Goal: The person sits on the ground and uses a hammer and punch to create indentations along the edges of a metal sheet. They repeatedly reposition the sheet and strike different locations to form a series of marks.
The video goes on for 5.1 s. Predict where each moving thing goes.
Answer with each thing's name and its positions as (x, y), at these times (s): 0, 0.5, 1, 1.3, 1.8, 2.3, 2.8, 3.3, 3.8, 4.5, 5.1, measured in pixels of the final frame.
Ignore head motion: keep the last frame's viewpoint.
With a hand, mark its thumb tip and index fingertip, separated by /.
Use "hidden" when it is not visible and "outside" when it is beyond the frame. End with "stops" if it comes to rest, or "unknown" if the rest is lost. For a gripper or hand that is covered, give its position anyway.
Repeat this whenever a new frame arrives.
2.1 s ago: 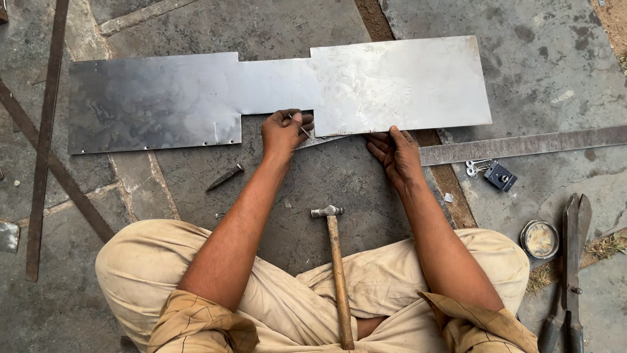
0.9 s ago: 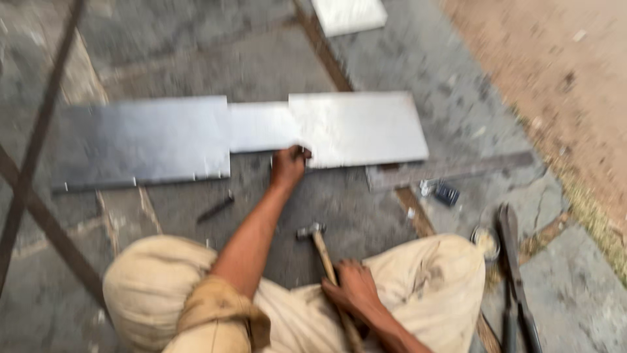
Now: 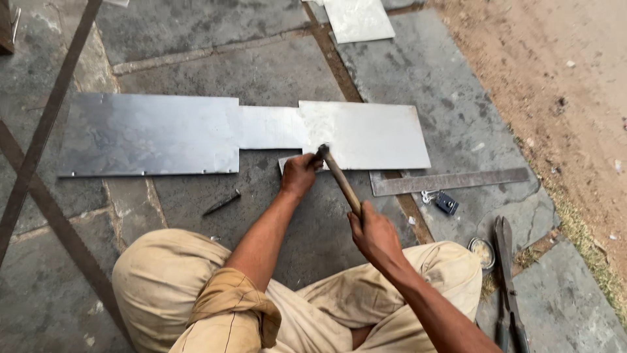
wooden-handled ball-peen hammer: (345, 186) (355, 183) (348, 192) (347, 192) (346, 191) (349, 190) (373, 200) (370, 199) (370, 199) (375, 207) (364, 231)
left hand: (317, 161)/(319, 162) (319, 162)/(321, 162) (319, 162)/(322, 163) (319, 163)/(321, 164) (319, 165)/(322, 164) (320, 164)/(322, 164) (324, 162)/(324, 156) (323, 156)/(324, 156) (327, 167)/(330, 167) (312, 153)/(314, 159) (308, 164)/(303, 176)
right hand: (352, 209)/(362, 211) (355, 215)/(362, 222) (349, 215)/(359, 220) (348, 215)/(357, 222) (349, 214)/(358, 222) (351, 213)/(360, 222) (369, 215)/(375, 223) (366, 216)/(372, 221) (366, 215)/(370, 223) (367, 214)/(366, 227) (354, 232)/(356, 244)

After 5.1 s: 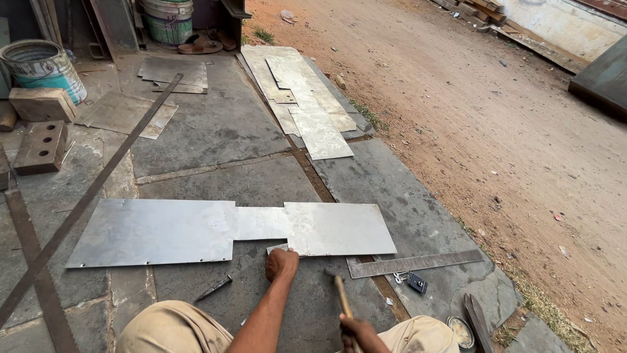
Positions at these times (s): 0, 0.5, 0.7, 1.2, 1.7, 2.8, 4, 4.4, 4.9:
long notched metal sheet: (252, 227) (252, 227) (253, 226) (239, 220) (236, 222) (233, 225) stops
wooden-handled ball-peen hammer: (346, 309) (318, 322) (318, 322) (320, 329) stops
small thin metal punch: hidden hidden hidden hidden hidden (277, 273) (260, 239) (284, 236) (292, 240)
left hand: (293, 249)/(288, 261) (292, 255)/(289, 262) (292, 257)/(290, 263) (275, 246)/(273, 256) (270, 252)/(268, 260) (269, 251)/(271, 260) (263, 241)/(261, 241) (292, 233)/(292, 234) (296, 242)/(299, 237)
right hand: (336, 309)/(340, 323) (312, 346)/(324, 348) (313, 345)/(324, 351) (314, 343)/(323, 352) (314, 342)/outside (315, 344)/outside (315, 341)/(324, 352) (316, 336)/(323, 342) (317, 338)/(324, 344)

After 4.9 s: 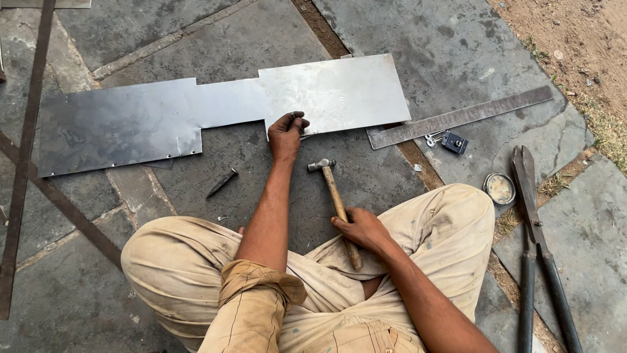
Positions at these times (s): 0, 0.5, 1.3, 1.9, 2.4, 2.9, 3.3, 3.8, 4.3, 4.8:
wooden-handled ball-peen hammer: (339, 207) (352, 190) (323, 121) (332, 147) (338, 156) (377, 207) (356, 153) (327, 155) (346, 235) (349, 251)
small thin metal punch: (294, 119) (297, 123) (302, 128) (302, 129) (305, 127) (294, 128) (303, 128) (302, 127) (307, 134) (280, 137)
left hand: (300, 119)/(303, 113) (302, 123)/(304, 118) (306, 126)/(307, 123) (305, 127)/(308, 123) (305, 127)/(305, 127) (304, 123)/(306, 122) (307, 125)/(307, 126) (307, 123)/(305, 127) (306, 135)/(312, 130) (265, 133)/(268, 147)
right hand: (333, 220)/(343, 221) (355, 214)/(357, 213) (350, 166)/(356, 166) (342, 173)/(355, 177) (340, 175)/(353, 179) (352, 220)/(349, 220) (353, 185)/(362, 187) (341, 181)/(353, 188) (343, 236)/(348, 240) (351, 242)/(365, 248)

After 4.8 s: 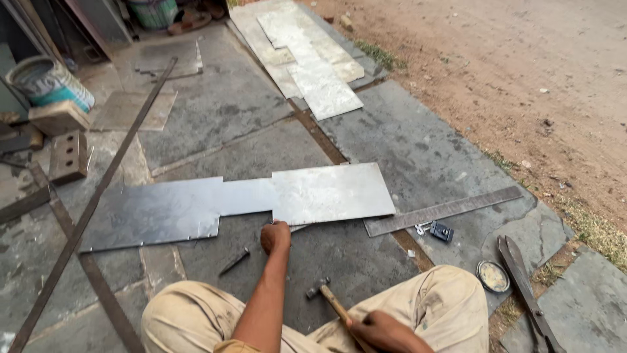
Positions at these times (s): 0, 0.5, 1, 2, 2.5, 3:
long notched metal sheet: (245, 201) (244, 199) (215, 202) (208, 203) (207, 211) (180, 218)
wooden-handled ball-peen hammer: (342, 314) (337, 296) stops
small thin metal punch: (288, 222) (266, 224) (244, 226) (240, 227) (247, 229) hidden
left hand: (277, 219)/(278, 231) (280, 218)/(280, 225) (246, 217)/(251, 221) (247, 219)/(252, 228) (249, 224)/(254, 232) (326, 203)/(336, 188)
right hand: (350, 323)/(366, 333) (354, 244)/(349, 251) (342, 227)/(342, 224) (362, 208)/(360, 208) (370, 209)/(368, 209) (334, 222)/(329, 223)

